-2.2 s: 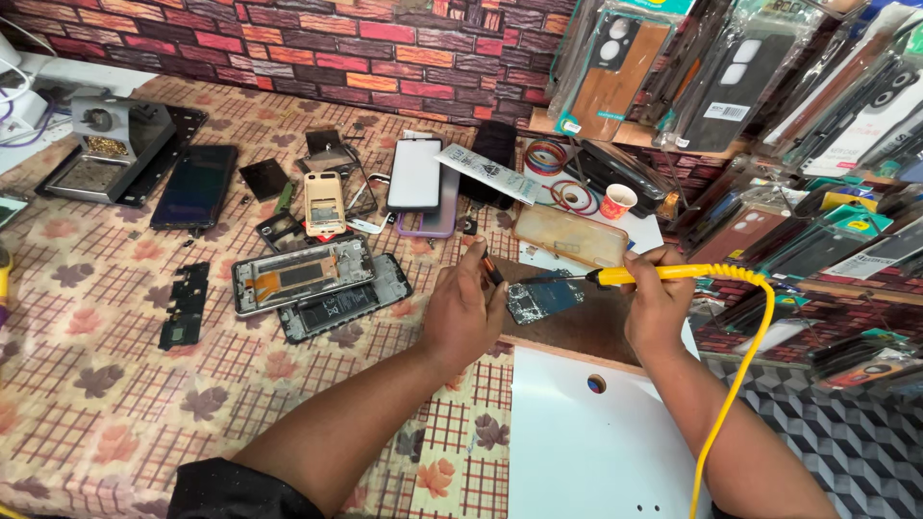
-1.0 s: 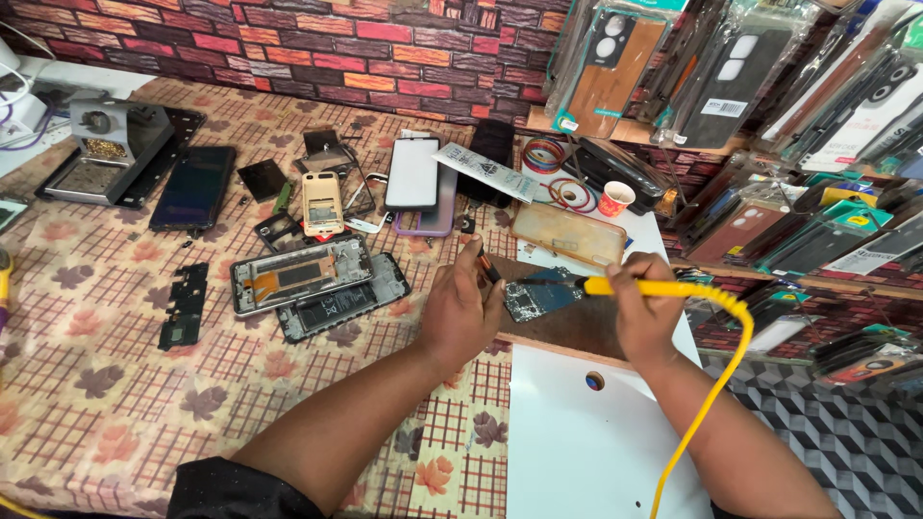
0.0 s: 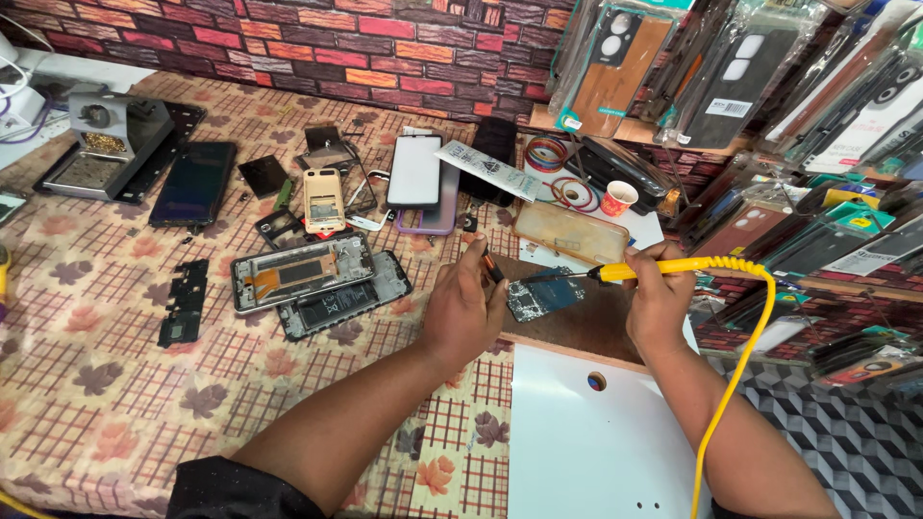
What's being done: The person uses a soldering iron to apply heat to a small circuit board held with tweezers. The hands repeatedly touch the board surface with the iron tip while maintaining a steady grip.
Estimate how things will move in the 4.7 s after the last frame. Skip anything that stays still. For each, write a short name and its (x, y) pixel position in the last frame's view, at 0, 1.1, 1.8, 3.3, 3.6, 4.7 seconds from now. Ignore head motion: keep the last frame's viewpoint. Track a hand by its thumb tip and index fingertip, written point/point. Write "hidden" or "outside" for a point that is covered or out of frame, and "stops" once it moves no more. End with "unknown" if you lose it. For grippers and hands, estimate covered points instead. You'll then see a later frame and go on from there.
yellow soldering iron: (637, 270) (640, 264) (627, 285) (627, 285) (615, 296) (638, 268)
right hand: (634, 253)/(636, 266) (638, 249)/(642, 262) (618, 268)/(631, 283) (619, 267)/(630, 281) (608, 280)/(619, 293) (637, 252)/(642, 265)

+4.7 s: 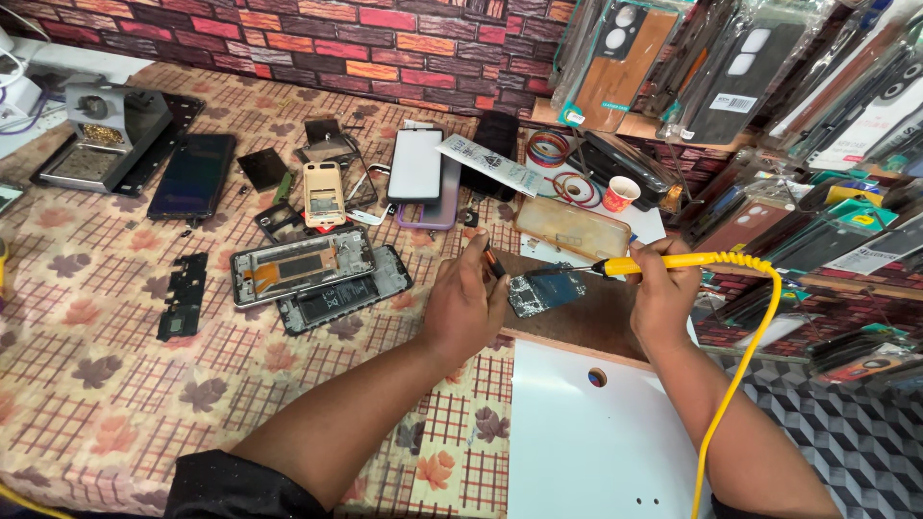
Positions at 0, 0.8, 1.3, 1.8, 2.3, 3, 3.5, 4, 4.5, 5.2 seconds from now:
right hand: (639, 248)/(644, 261) (646, 246)/(647, 259) (644, 249)/(643, 259) (625, 262)/(637, 278) (646, 249)/(648, 261) (643, 250)/(644, 260) (623, 263)/(635, 277) (645, 246)/(648, 257) stops

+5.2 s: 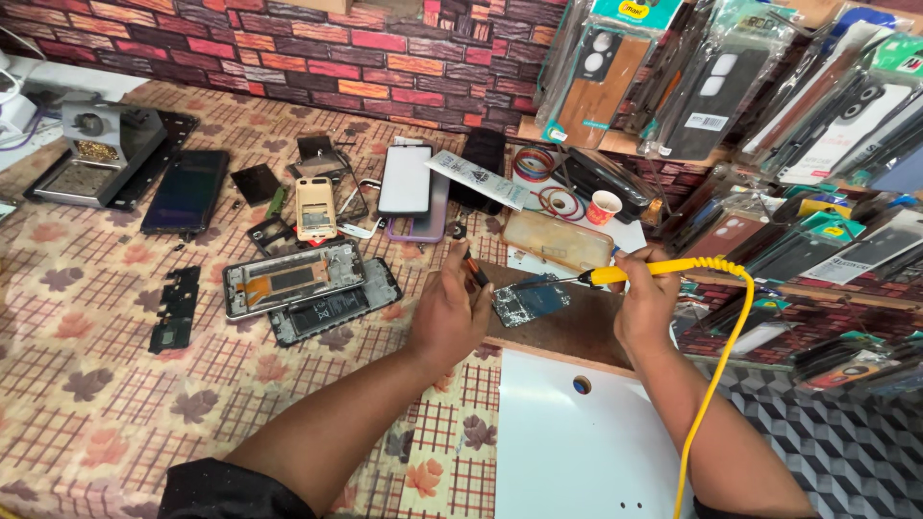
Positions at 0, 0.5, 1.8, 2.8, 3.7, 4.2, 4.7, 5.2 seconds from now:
yellow soldering iron: (626, 272) (624, 271) (626, 273) (594, 322) (624, 269) stops
right hand: (625, 258)/(627, 268) (620, 258)/(620, 269) (624, 260)/(625, 271) (580, 307)/(596, 320) (622, 255)/(622, 265) stops

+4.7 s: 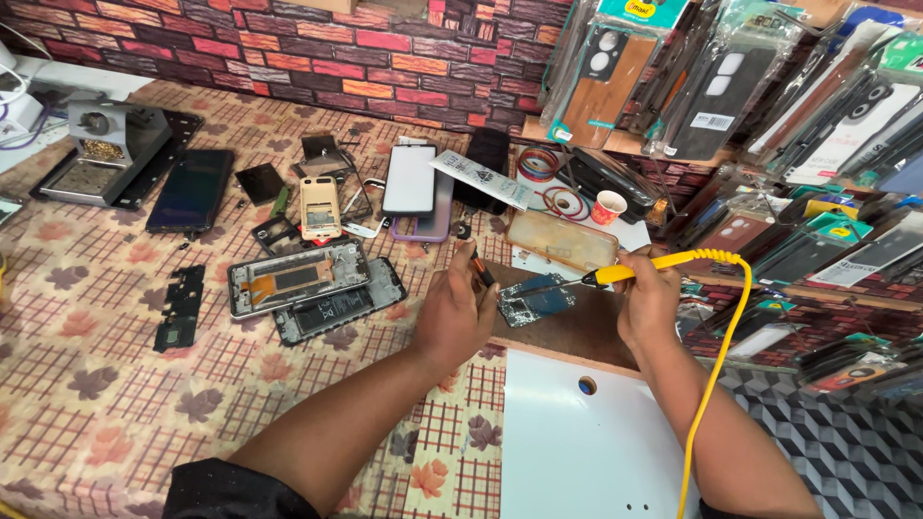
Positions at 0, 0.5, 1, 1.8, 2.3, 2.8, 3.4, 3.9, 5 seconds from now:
right hand: (627, 254)/(628, 265) (622, 257)/(622, 266) (619, 258)/(619, 269) (618, 257)/(619, 270) (613, 259)/(614, 272) (622, 258)/(624, 270) (615, 256)/(617, 270) (609, 263)/(612, 277) (611, 264)/(612, 277)

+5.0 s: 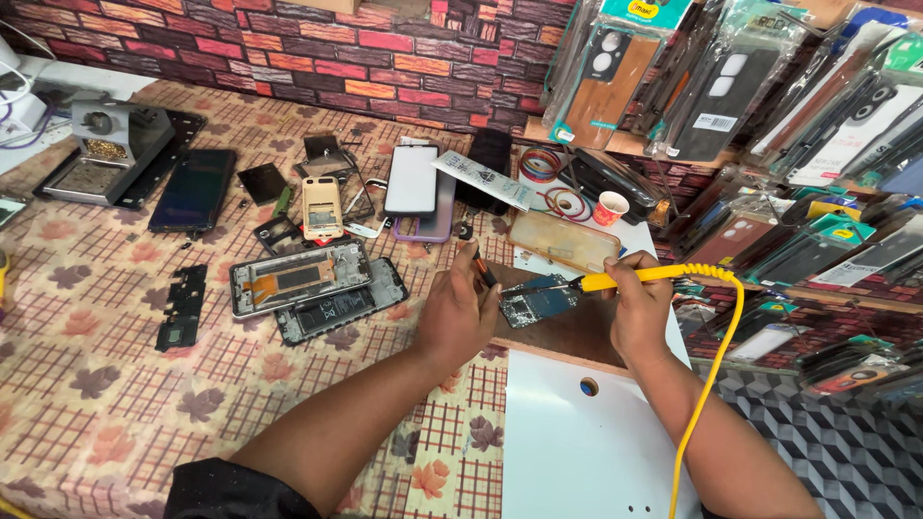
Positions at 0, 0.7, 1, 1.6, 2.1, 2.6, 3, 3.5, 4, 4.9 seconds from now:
yellow soldering iron: (617, 280) (614, 287) (624, 273) (617, 276) (606, 294) (630, 271) (628, 275) (626, 275) (623, 281) (627, 274)
right hand: (613, 265)/(613, 278) (607, 273)/(612, 282) (619, 258)/(621, 271) (610, 261)/(612, 274) (595, 282)/(605, 290) (627, 255)/(630, 267) (624, 261)/(625, 272) (623, 260)/(624, 271) (618, 265)/(624, 277) (624, 260)/(625, 272)

